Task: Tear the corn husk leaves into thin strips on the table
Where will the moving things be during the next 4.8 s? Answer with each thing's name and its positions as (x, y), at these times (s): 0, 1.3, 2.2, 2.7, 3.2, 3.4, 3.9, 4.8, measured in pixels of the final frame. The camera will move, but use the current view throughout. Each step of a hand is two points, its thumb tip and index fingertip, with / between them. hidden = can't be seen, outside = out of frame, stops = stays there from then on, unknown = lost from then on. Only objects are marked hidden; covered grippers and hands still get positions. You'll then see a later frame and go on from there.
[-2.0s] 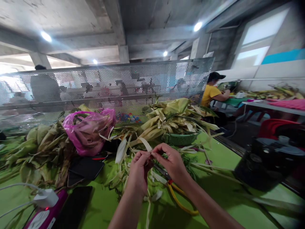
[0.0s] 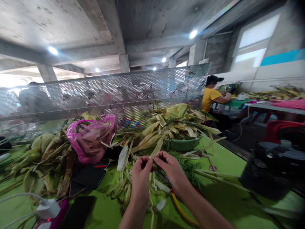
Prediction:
pale folded corn husk piece: (154, 153) (150, 152) (150, 161) (153, 161) (153, 160) (158, 164) (158, 170) (166, 183)
yellow and red handled scissors: (176, 199) (191, 196) (184, 191) (195, 195) stops
left hand: (153, 158)/(152, 160) (150, 158)/(149, 160) (153, 160)/(151, 163) (155, 161)/(153, 162) (155, 161)/(154, 164) (147, 168)/(145, 167) (142, 208)/(147, 205) (151, 204)/(158, 206)
right hand: (154, 154)/(156, 159) (182, 197)/(173, 177) (174, 192)/(171, 181) (159, 163)/(157, 159) (158, 162)/(157, 164) (162, 163)/(161, 165) (161, 171)/(160, 171) (166, 193)/(166, 194)

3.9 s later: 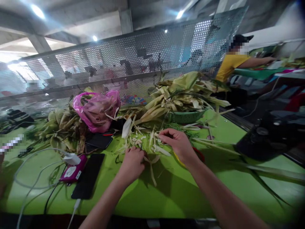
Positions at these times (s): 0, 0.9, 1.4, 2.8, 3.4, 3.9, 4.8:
pale folded corn husk piece: (158, 135) (164, 145) (165, 143) (160, 132) (159, 131) (166, 135) (167, 136)
narrow pale husk strip: hidden (149, 146) (154, 147) (149, 135) (147, 136) (155, 138) (154, 138)
left hand: (142, 162)/(147, 160) (150, 159)/(155, 160) (163, 153)/(170, 147) (161, 134)/(160, 137) (160, 133)/(160, 136) (166, 137)/(166, 140) (166, 140)/(165, 139)
right hand: (160, 136)/(159, 136) (162, 151)/(163, 152) (166, 148)/(166, 149) (167, 145)/(164, 142) (166, 144)/(159, 140) (168, 138)/(168, 139) (167, 141)/(166, 139)

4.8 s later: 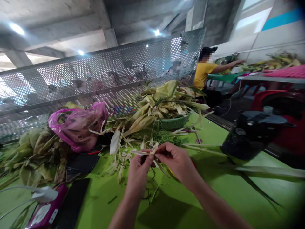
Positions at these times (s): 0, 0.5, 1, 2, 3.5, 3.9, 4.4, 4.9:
pale folded corn husk piece: (154, 149) (153, 149) (158, 149) (125, 133) (121, 134) (122, 134) (124, 135) (131, 141)
narrow pale husk strip: (142, 153) (141, 151) (146, 154) (113, 136) (110, 138) (111, 139) (115, 139) (119, 142)
thin green tying strand: hidden hidden hidden hidden (167, 109) (185, 133) (144, 146) (126, 164)
left hand: (153, 153)/(154, 152) (152, 154)/(152, 153) (157, 156)/(157, 155) (126, 137)/(124, 136) (121, 139)/(121, 139) (122, 140)/(122, 139) (124, 139)/(124, 139) (130, 144)/(131, 145)
right hand: (155, 154)/(154, 152) (154, 155)/(158, 150) (156, 150)/(160, 152) (171, 155)/(168, 155) (171, 93)/(173, 95) (176, 123)/(180, 122) (147, 131)/(147, 131) (123, 137)/(121, 135)

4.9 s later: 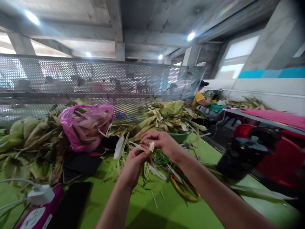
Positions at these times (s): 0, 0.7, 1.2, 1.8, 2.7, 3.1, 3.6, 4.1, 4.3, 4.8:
pale folded corn husk piece: (152, 147) (150, 147) (153, 150) (151, 150) (150, 147) (150, 153) (154, 147) (149, 151) (152, 155) (148, 151)
thin green tying strand: (146, 169) (148, 166) (151, 169) (151, 167) (149, 168) (147, 177) (144, 174) (148, 177) (149, 177) (146, 176)
left hand: (151, 151)/(150, 152) (150, 151)/(148, 152) (154, 152)/(151, 155) (151, 151)/(148, 153) (148, 151)/(145, 149) (155, 160)/(153, 161) (153, 152)/(150, 151) unknown
right hand: (144, 142)/(141, 141) (156, 148)/(152, 149) (155, 151)/(155, 153) (159, 155)/(157, 156) (155, 154)/(151, 155) (155, 154)/(154, 156) (155, 152)/(155, 155) (155, 156)/(153, 159) (157, 152)/(157, 154) (154, 157)/(151, 160)

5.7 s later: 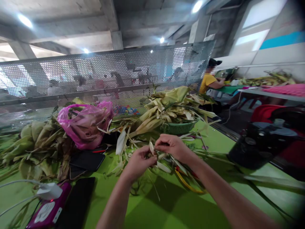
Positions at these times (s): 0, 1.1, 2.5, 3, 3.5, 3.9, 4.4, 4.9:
pale folded corn husk piece: (152, 148) (153, 139) (155, 144) (155, 143) (154, 149) stops
thin green tying strand: (146, 174) hidden (148, 172) (149, 172) (157, 171) (162, 174) (165, 172) (168, 172)
right hand: (154, 147)/(155, 150) (152, 142)/(150, 146) (154, 148)/(158, 151) (155, 148)/(157, 151) (158, 149)/(158, 150) (155, 150)/(155, 150) (158, 149)/(158, 149) (158, 151)/(156, 152)

